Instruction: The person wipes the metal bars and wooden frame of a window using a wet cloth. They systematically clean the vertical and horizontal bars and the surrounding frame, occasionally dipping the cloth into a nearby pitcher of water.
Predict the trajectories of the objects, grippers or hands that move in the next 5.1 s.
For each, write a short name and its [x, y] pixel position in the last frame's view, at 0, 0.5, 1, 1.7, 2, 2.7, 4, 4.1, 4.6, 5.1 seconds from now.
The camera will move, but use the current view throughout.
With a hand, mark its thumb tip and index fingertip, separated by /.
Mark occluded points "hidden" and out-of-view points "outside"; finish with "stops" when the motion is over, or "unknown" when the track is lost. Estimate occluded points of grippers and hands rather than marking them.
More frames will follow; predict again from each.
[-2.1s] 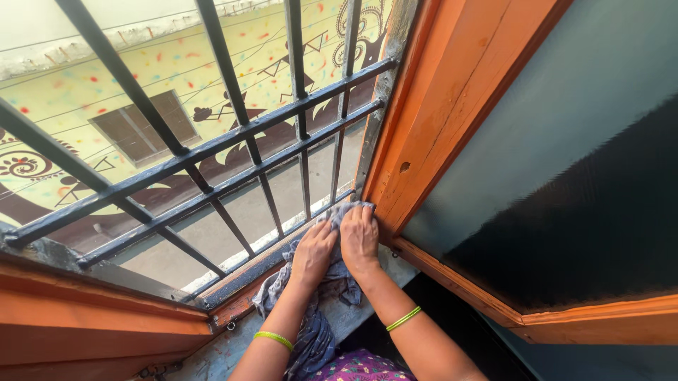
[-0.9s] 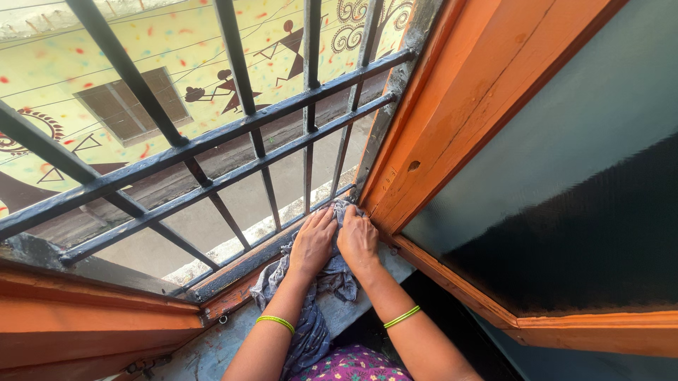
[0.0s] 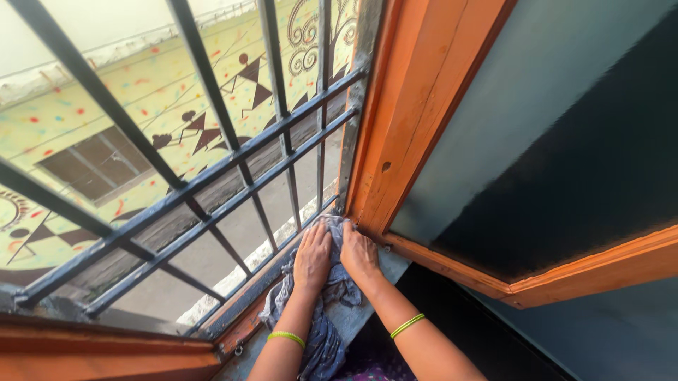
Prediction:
gray-purple patterned cloth: [332, 286] [332, 293] [335, 285] [339, 278] [357, 139] [373, 222] [365, 244] [366, 244] [387, 218] [373, 245]
left hand: [325, 243]/[328, 230] [323, 242]/[319, 229] [328, 248]/[331, 234] [327, 241]/[333, 227] [361, 200]/[360, 181] [376, 161]/[384, 141] [371, 195]/[375, 179] [371, 195]/[375, 182] [390, 138]/[386, 107] [374, 177]/[373, 162]
right hand: [347, 241]/[349, 232] [333, 230]/[335, 214] [345, 237]/[346, 231] [345, 231]/[348, 230] [364, 166]/[360, 153] [376, 104]/[379, 93] [364, 162]/[372, 151] [365, 163]/[369, 153] [386, 83]/[401, 40] [373, 138]/[388, 108]

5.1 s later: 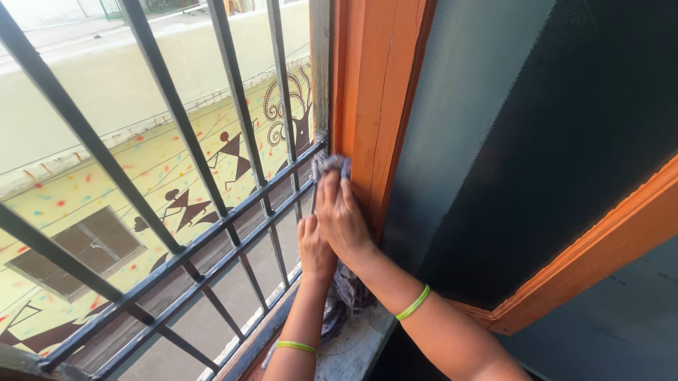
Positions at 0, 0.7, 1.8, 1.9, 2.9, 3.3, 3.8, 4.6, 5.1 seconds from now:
gray-purple patterned cloth: [343, 288] [344, 278] [340, 286] [340, 284] [342, 300] [340, 308] [356, 279] [351, 294] [348, 300]
left hand: [338, 227]/[335, 214] [331, 228]/[321, 200] [330, 231]/[326, 218] [329, 228]/[326, 216] [335, 241]/[331, 230] [335, 258]/[332, 249] [335, 192]/[330, 186] [334, 235]/[328, 227] [340, 258]/[339, 256]
right hand: [326, 194]/[333, 169] [318, 203]/[318, 191] [319, 195]/[318, 173] [318, 194]/[318, 178] [322, 221]/[332, 208] [325, 237]/[330, 224] [330, 168]/[333, 158] [332, 215]/[335, 195] [334, 240]/[338, 218]

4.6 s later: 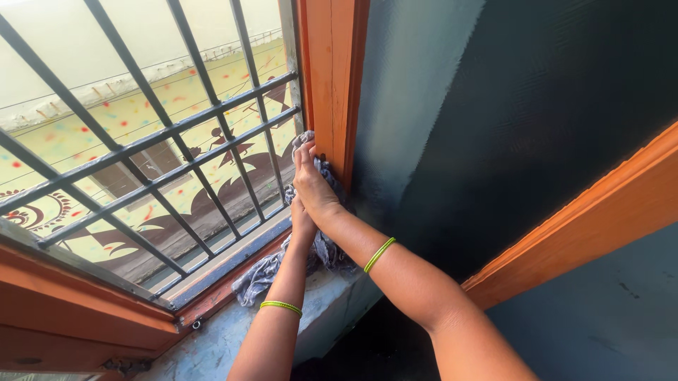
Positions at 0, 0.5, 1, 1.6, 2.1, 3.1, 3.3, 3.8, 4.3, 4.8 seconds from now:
gray-purple patterned cloth: [323, 249] [322, 254] [277, 279] [311, 270] [278, 276] [322, 180] [321, 188] [332, 191] [330, 180] [327, 150]
left hand: [317, 190]/[314, 181] [323, 213]/[323, 211] [320, 233]/[320, 227] [313, 218]/[312, 214] [319, 238]/[315, 225] [287, 68]/[271, 37] [296, 94]/[290, 77] [299, 97]/[293, 99] [300, 85]/[298, 58] [304, 57]/[292, 10]
right hand: [309, 168]/[314, 147] [312, 194]/[318, 173] [310, 220]/[316, 200] [305, 205]/[313, 190] [305, 226]/[312, 212] [303, 61]/[296, 18] [296, 100]/[291, 62] [321, 99]/[305, 82] [331, 88]/[335, 47] [335, 47]/outside

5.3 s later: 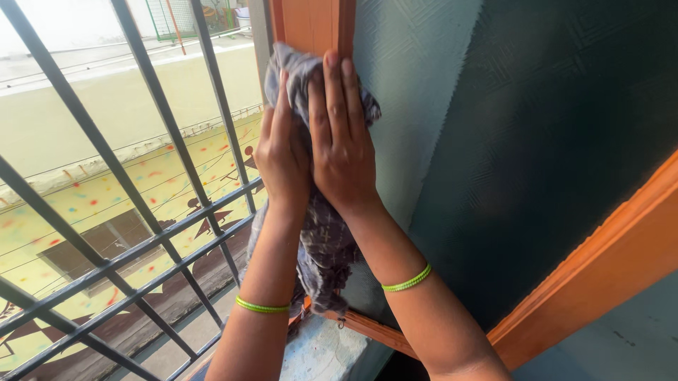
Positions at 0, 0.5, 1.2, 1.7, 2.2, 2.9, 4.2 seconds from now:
gray-purple patterned cloth: [318, 210] [316, 215] [331, 217] [324, 246] [318, 187] [319, 244] [331, 247]
left hand: [287, 117]/[280, 78] [288, 145]/[289, 124] [304, 121]/[296, 88] [290, 168]/[290, 142] [273, 91]/[275, 58] [306, 162]/[294, 129] [300, 188]/[303, 161]
right hand: [320, 112]/[316, 71] [328, 152]/[322, 139] [329, 123]/[333, 87] [328, 178]/[320, 150] [339, 106]/[315, 74] [321, 149]/[321, 119] [355, 200]/[343, 187]

